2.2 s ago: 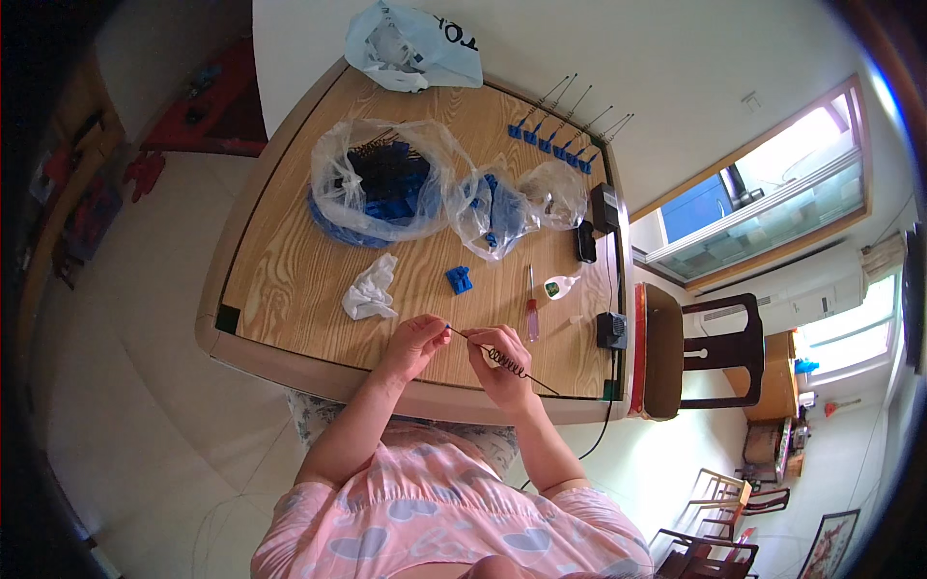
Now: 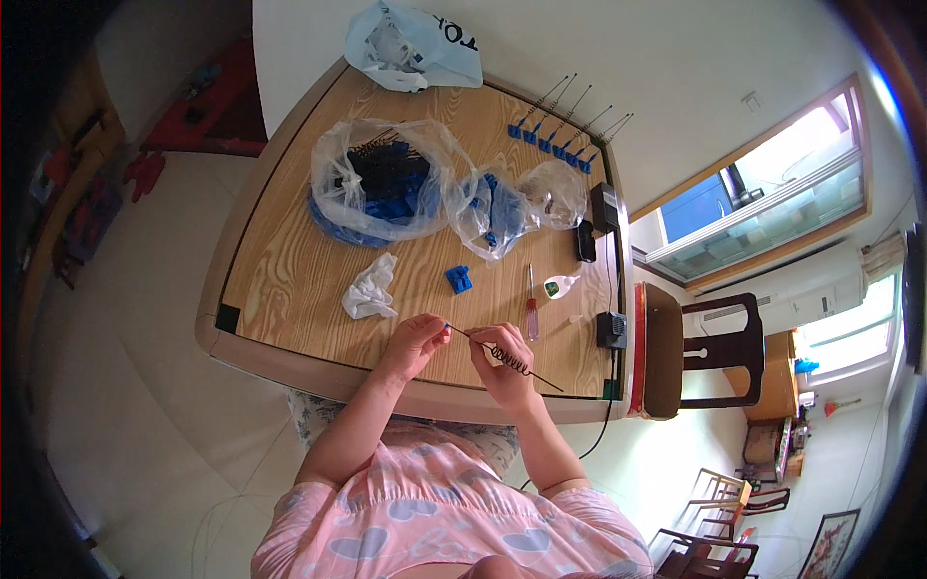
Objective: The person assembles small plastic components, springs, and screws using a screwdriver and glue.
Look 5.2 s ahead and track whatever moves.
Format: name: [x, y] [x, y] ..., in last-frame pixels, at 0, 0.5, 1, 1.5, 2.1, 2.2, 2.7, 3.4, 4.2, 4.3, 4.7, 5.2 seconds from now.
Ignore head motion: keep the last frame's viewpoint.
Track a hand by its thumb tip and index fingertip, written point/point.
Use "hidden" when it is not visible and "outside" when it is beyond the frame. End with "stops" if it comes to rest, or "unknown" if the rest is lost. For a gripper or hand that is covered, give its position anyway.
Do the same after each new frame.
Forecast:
black coiled antenna rod: [505, 358] [506, 358] [499, 346] [479, 298] stops
crumpled white tissue: [369, 291] [369, 291] [369, 291] [369, 291] [369, 291] [369, 291] [369, 291] [370, 286] [448, 317] [449, 317] [440, 311] [453, 319]
left hand: [436, 322]/[440, 323] [436, 322]/[440, 323] [436, 318]/[444, 318] [454, 324]/[459, 323] [443, 321]/[454, 324] [444, 320]/[453, 326] [444, 319]/[453, 324] [355, 302]/[353, 288] [445, 326]/[447, 311] [447, 325]/[449, 311] [446, 319]/[442, 305] [454, 324]/[452, 315]

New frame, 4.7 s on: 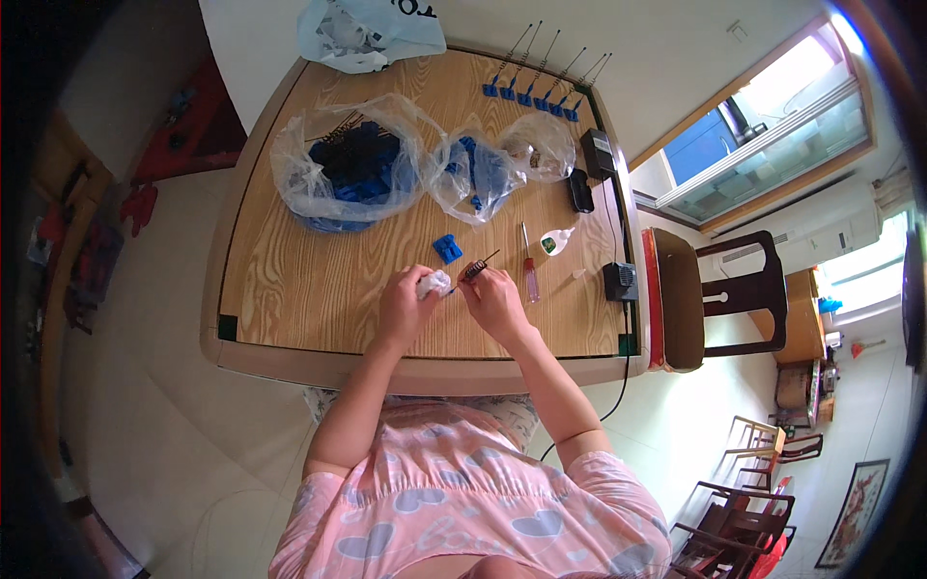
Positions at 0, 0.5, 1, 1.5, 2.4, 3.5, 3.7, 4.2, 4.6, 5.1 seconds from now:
black coiled antenna rod: [474, 269] [473, 270] [473, 268] [474, 268] [463, 263] [466, 264] [465, 263] [462, 264] [469, 265] [507, 274]
crumpled white tissue: [433, 284] [449, 290] [447, 288] [387, 277] [364, 281] stops
small translucent glue cap: [578, 274] [578, 274] [578, 274] [578, 274] [578, 274] [574, 229] stops
left hand: [440, 291]/[434, 277] [451, 295]/[448, 286] [452, 292]/[446, 285] [394, 280]/[384, 267] [467, 269]/[464, 257] [468, 271]/[465, 261] [469, 271]/[465, 261] [466, 272]/[462, 261] [471, 275]/[468, 262] [415, 278]/[430, 275]
right hand: [464, 283]/[468, 280] [463, 284]/[467, 281] [464, 283]/[467, 280] [463, 283]/[466, 280] [458, 289]/[462, 274] [575, 226]/[577, 216] [570, 229]/[572, 217] [504, 274]/[506, 260] [462, 288]/[467, 278] [480, 284]/[482, 281]

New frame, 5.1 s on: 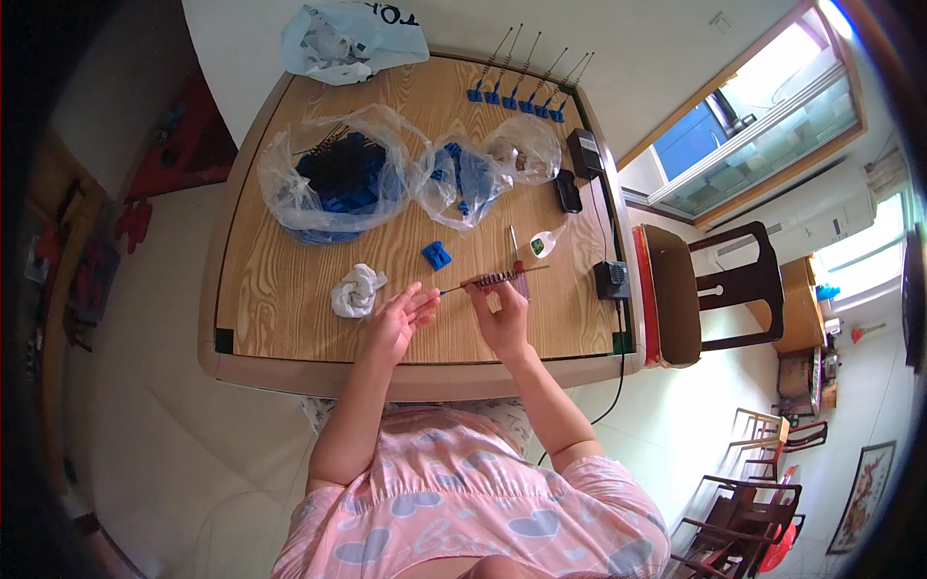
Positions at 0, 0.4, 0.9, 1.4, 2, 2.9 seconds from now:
black coiled antenna rod: [495, 278] [488, 314] [471, 334] [467, 331] stops
left hand: [406, 286]/[421, 283] [410, 297]/[415, 285] [410, 321]/[408, 314] stops
right hand: [469, 289]/[471, 286] [464, 310]/[465, 303] [450, 324]/[453, 319] [446, 321]/[448, 317] stops

